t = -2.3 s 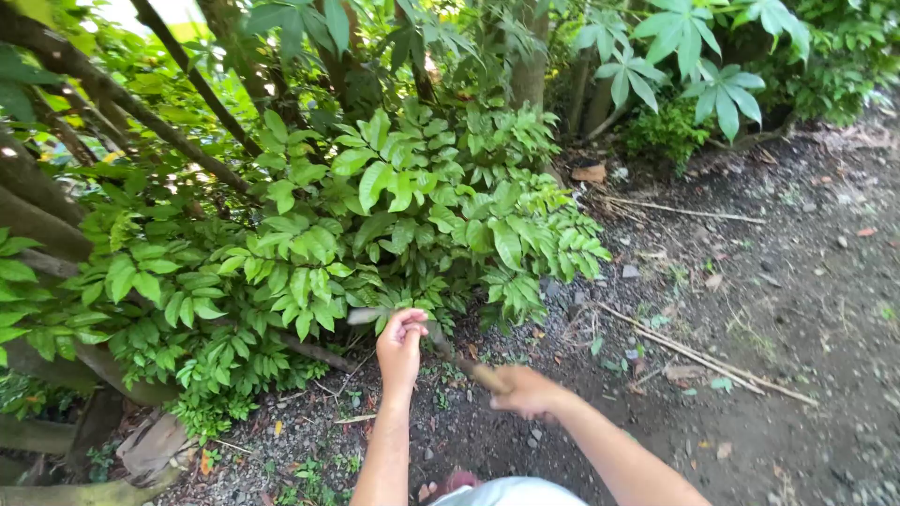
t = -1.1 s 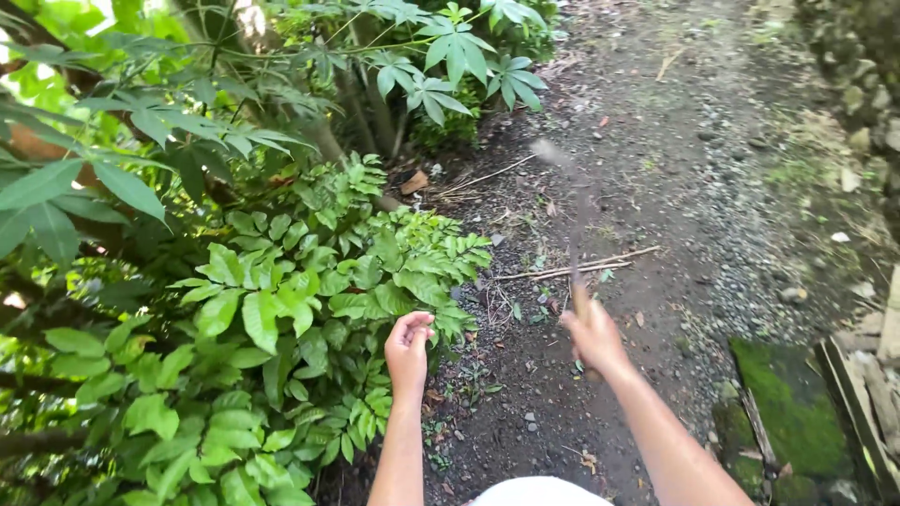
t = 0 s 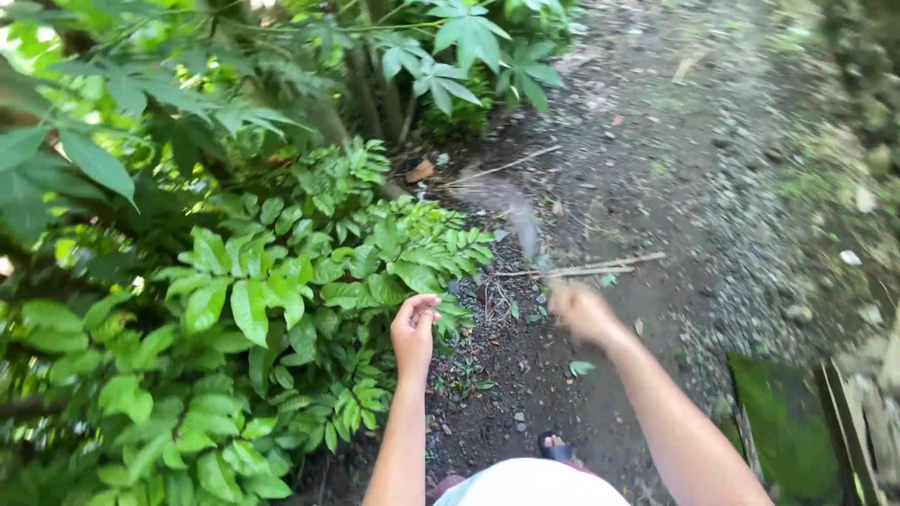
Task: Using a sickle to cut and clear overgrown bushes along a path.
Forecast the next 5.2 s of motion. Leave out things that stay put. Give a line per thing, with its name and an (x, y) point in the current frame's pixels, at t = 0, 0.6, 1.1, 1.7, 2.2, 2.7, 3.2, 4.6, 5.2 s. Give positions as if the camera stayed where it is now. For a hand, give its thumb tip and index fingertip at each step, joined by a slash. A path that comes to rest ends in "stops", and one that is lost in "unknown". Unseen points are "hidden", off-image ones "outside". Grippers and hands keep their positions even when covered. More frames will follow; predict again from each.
curved sickle with wooden handle: (530, 236) (504, 185) (370, 401) (361, 415) (262, 204) (322, 398) (427, 333) (578, 273) (553, 348)
left hand: (430, 309)/(433, 299) (383, 368)/(379, 354) (342, 444)/(329, 433) outside outside outside (346, 413)/(345, 398) (437, 308)/(446, 300) (443, 343)/(451, 337)
right hand: (554, 295)/(555, 306) (501, 260)/(511, 260) (453, 397)/(440, 387) (450, 388)/(434, 381) (328, 284)/(317, 260) (421, 400)/(396, 387) (491, 376)/(494, 353) (561, 355)/(574, 334) (525, 443)/(542, 418)

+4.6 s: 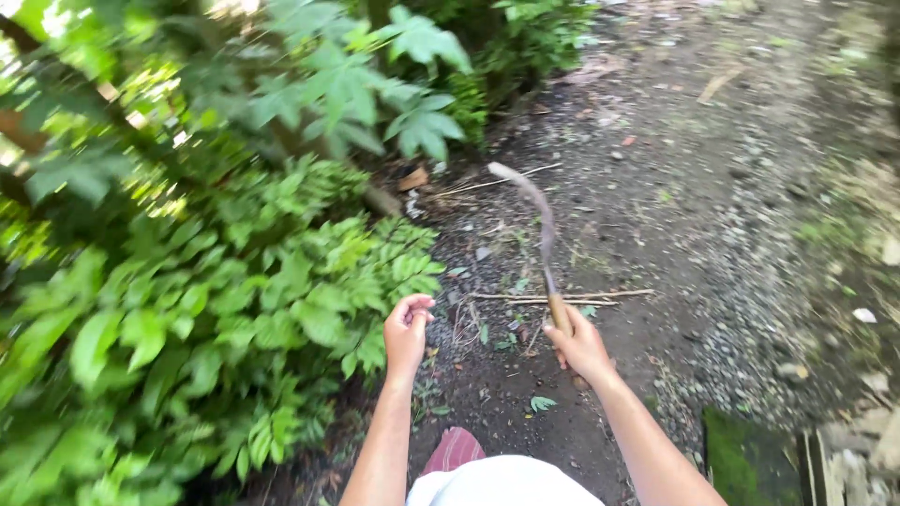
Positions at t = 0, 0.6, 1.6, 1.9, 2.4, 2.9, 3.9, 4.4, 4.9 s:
curved sickle with wooden handle: (546, 246) (537, 319) (602, 428) (668, 379) (695, 297) (709, 246) (777, 73) outside outside
left hand: (422, 309)/(429, 299) (435, 339)/(441, 332) (486, 418)/(496, 412) (536, 389)/(549, 382) (569, 313)/(582, 304) (588, 262)/(602, 255) (659, 121)/(670, 111) (655, 49)/(663, 40) (661, 27)/(667, 18)
right hand: (547, 325)/(555, 303) (533, 414)/(543, 387) outside/(598, 492) (649, 481)/(661, 444) (667, 389)/(681, 362) (679, 330)/(690, 311) (762, 133)/(767, 127) (749, 51)/(755, 45) (752, 7)/(754, 3)

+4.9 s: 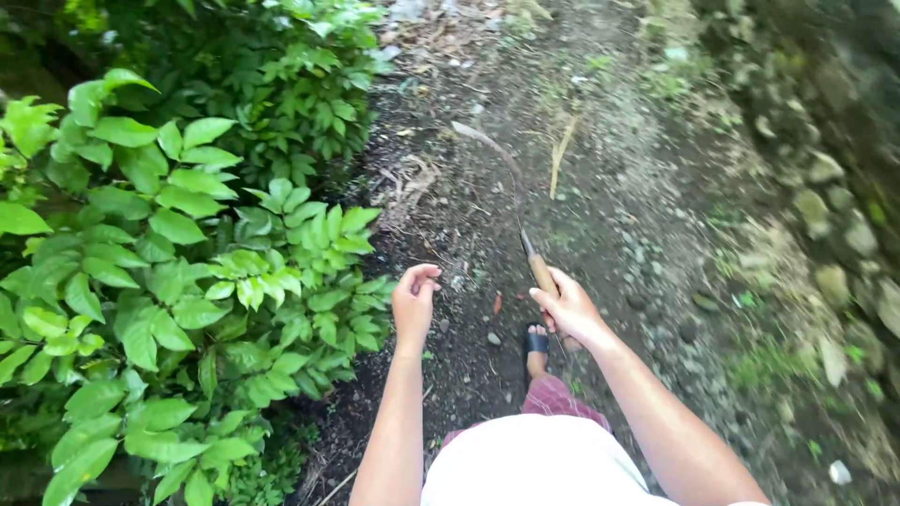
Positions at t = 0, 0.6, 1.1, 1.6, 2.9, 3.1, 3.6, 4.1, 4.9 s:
curved sickle with wooden handle: (519, 214) (540, 119) (523, 58) outside outside outside (449, 22) outside outside
left hand: (430, 281)/(435, 270) (454, 167)/(459, 156) (446, 90)/(449, 80) (407, 4)/outside (390, 30)/(381, 23) (410, 32)/(402, 25) (433, 45)/(424, 39) (430, 18)/(421, 12) (424, 10)/(414, 3)
right hand: (530, 293)/(533, 269) (549, 183)/(548, 173) (528, 109)/(528, 104) outside outside outside (482, 5)/(477, 13) outside outside

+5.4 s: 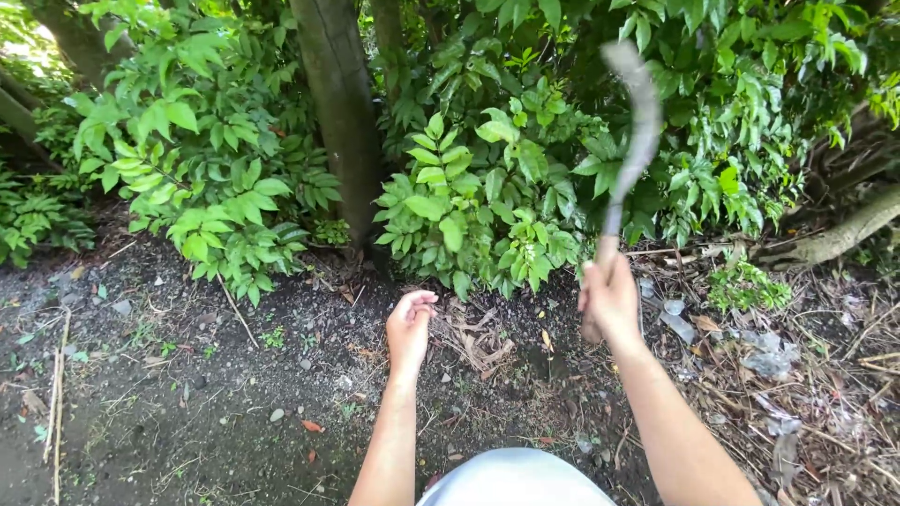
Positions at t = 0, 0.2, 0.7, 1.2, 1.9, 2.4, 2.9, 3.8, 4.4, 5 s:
curved sickle with wooden handle: (623, 187) (576, 244) (617, 205) (507, 342) (495, 345) (542, 297) (684, 221) (578, 267) (694, 224) (562, 191)
left hand: (428, 309)/(434, 295) (429, 310)/(436, 297) (421, 314)/(427, 302) (413, 317)/(419, 304) (422, 321)/(429, 311) (428, 324)/(434, 311) (431, 325)/(437, 311) (453, 323)/(459, 310) (446, 324)/(452, 311) (398, 358)/(398, 342)
right hand: (581, 264)/(582, 273) (563, 305)/(559, 319) (584, 281)/(585, 285) (530, 391)/(533, 394) (519, 381)/(528, 402) (545, 340)/(544, 344) (630, 274)/(636, 281) (582, 320)/(580, 342) (639, 283)/(654, 277) (547, 268)/(555, 258)

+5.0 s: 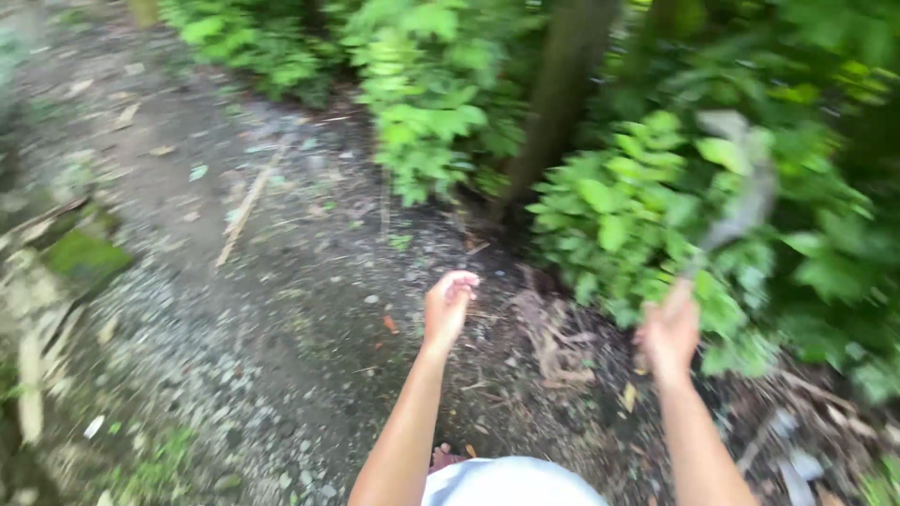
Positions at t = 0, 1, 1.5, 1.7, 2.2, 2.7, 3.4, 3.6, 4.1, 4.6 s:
curved sickle with wooden handle: (720, 236) (614, 155) (521, 162) (596, 84) (524, 155) (505, 204) (497, 221) (508, 173) (509, 205) (640, 106)
left hand: (466, 290)/(474, 278) (401, 282)/(407, 271) (415, 242)/(419, 231) (421, 232)/(426, 220) (439, 218)/(444, 208) (451, 198)/(457, 187) (443, 201)/(448, 189) (439, 202)/(445, 190) stops
right hand: (651, 302)/(667, 300) (572, 220)/(579, 221) (532, 230)/(536, 225) (559, 164)/(570, 156) (537, 215)/(539, 221) (533, 234)/(539, 252) (533, 244)/(536, 263) (534, 223)/(536, 231) (534, 258)/(536, 253) (592, 177)/(604, 170)

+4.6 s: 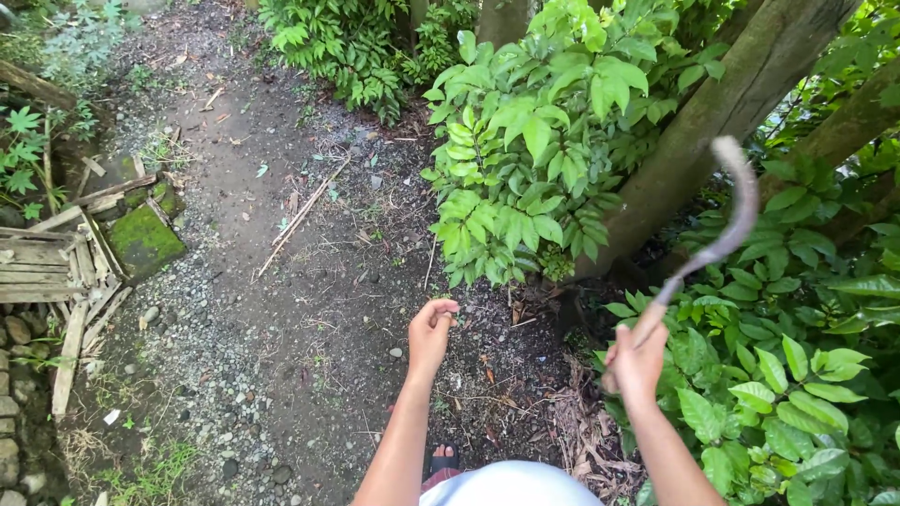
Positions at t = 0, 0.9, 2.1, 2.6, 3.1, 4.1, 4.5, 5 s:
curved sickle with wooden handle: (693, 263) (594, 291) (674, 257) (510, 341) (606, 287) (522, 321) (651, 261) (640, 252)
right hand: (620, 327)/(637, 321) (580, 350)/(581, 359) (616, 325)/(619, 337) (536, 419)/(538, 409) (583, 344)/(579, 362) (535, 377)/(538, 383) (599, 322)/(597, 330) (598, 323)/(608, 319)

